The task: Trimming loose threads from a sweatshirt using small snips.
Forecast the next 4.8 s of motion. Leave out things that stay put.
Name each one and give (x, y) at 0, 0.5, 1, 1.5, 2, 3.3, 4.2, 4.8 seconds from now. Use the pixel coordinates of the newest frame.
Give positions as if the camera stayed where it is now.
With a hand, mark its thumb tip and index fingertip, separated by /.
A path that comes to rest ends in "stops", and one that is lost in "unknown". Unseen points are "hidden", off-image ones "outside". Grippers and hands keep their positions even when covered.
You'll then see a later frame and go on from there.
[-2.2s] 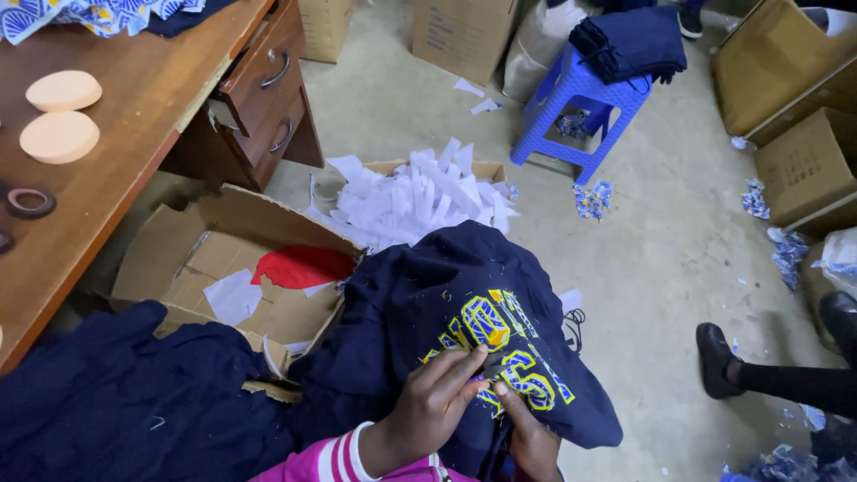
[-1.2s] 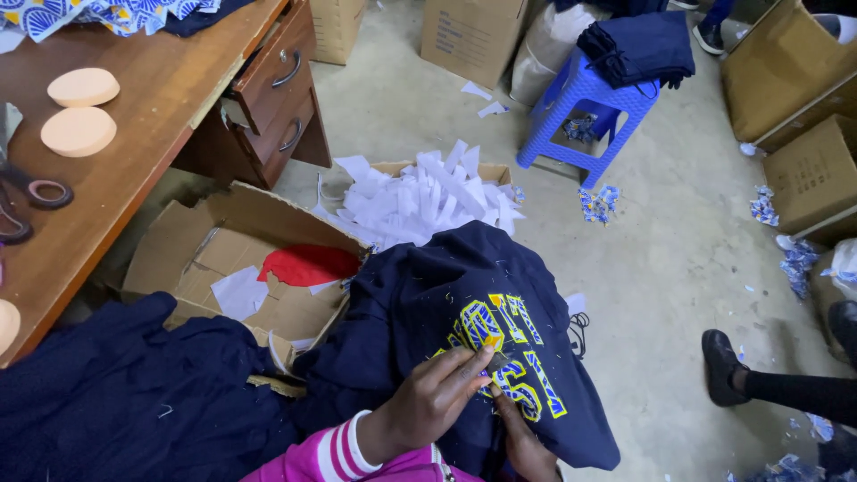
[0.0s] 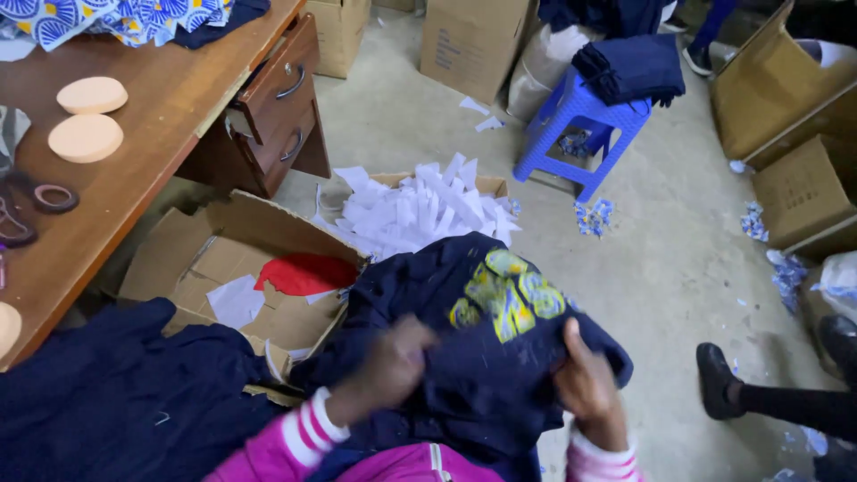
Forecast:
navy sweatshirt with yellow and blue lettering: (489, 328) (609, 139) (480, 315) (458, 328) (456, 320) (446, 327) (454, 343) (452, 343)
small purple thread snips: hidden hidden hidden hidden hidden (469, 391) (469, 337) (478, 338)
left hand: (414, 351)/(435, 339) (385, 233)/(382, 232) (341, 366)/(360, 372) (394, 345)/(405, 364) (479, 303)/(482, 316) (483, 412)/(484, 410) (476, 337)/(473, 302) (478, 346)/(478, 324)
right hand: (572, 319)/(543, 315) (590, 229)/(606, 233) (569, 369)/(572, 362) (482, 415)/(476, 415) (480, 422)/(479, 415) (519, 359)/(512, 371) (505, 377)/(503, 360) (501, 383)/(505, 367)

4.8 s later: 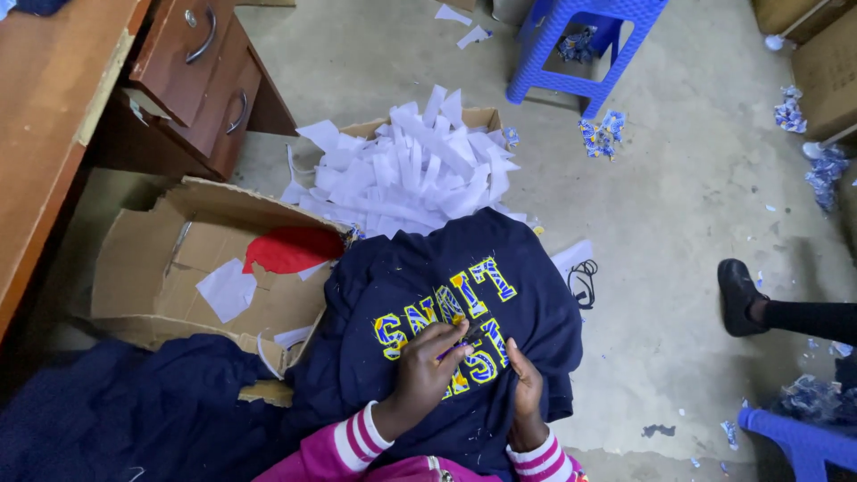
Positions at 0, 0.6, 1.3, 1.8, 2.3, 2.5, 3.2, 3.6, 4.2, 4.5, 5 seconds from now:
small purple thread snips: (467, 341) (468, 344) (469, 339) (471, 335) (455, 332) (465, 337) (455, 331) (459, 333) (465, 322) (419, 303) (370, 336)
left hand: (468, 351)/(466, 325) (467, 350)/(466, 324) (470, 345)/(469, 322) (468, 340)/(475, 322) (462, 339)/(462, 313) (464, 345)/(466, 319) (457, 335)/(458, 311) (459, 338)/(460, 313) (458, 332)/(464, 314) (443, 312)/(433, 279) (398, 344)/(392, 309)
right hand: (505, 363)/(509, 344) (503, 369)/(506, 349) (502, 373)/(502, 357) (501, 376)/(504, 358) (501, 376)/(505, 357) (504, 374)/(504, 358) (522, 419)/(504, 414) (520, 445)/(501, 437) (505, 386)/(484, 377) (498, 344)/(482, 334) (489, 338)/(479, 313)

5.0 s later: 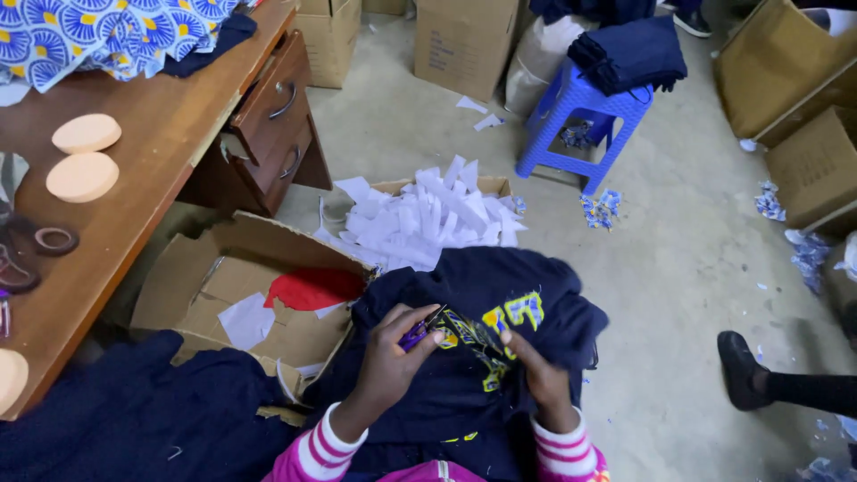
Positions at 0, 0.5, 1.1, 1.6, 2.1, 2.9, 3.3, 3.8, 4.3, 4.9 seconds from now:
navy sweatshirt with yellow and blue lettering: (475, 341) (480, 370) (483, 372) (489, 374) stops
small purple thread snips: (419, 331) (460, 387) (457, 389) (461, 381) (466, 396) stops
left hand: (442, 339)/(439, 311) (471, 403)/(479, 369) (476, 402)/(480, 367) (465, 395)/(480, 368) (467, 406)/(466, 379) (462, 409)/(462, 381) (464, 409)/(463, 381) (459, 404)/(461, 383) stops
right hand: (512, 354)/(504, 333) (495, 420)/(479, 419) (508, 400)/(486, 395) (492, 417)/(470, 413) (504, 444)/(500, 426) (510, 430)/(484, 413) (511, 430)/(485, 415) (507, 435)/(480, 421) (503, 440)/(485, 430) (503, 448)/(489, 438)

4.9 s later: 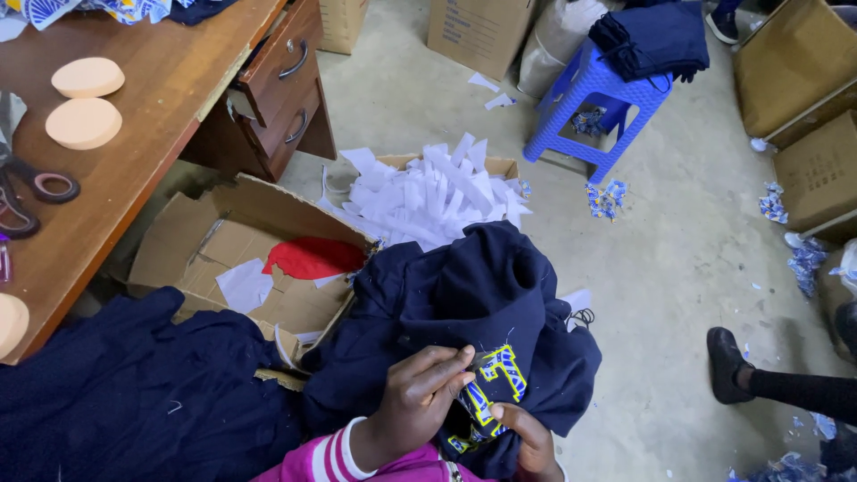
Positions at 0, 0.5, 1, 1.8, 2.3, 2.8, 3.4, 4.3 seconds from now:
small purple thread snips: (475, 363) (475, 364) (481, 364) (484, 366) (486, 366) (486, 363) (490, 353) (489, 362)
left hand: (468, 374)/(472, 351) (468, 375)/(474, 353) (474, 376)/(481, 350) (482, 374)/(486, 347) (481, 373)/(485, 348) (479, 374)/(486, 347) stops
right hand: (503, 418)/(489, 407) (501, 421)/(489, 411) (496, 440)/(483, 424) (523, 402)/(490, 382) (518, 407)/(488, 385) (507, 408)/(485, 389) (507, 403)/(484, 384) (506, 414)/(495, 394)

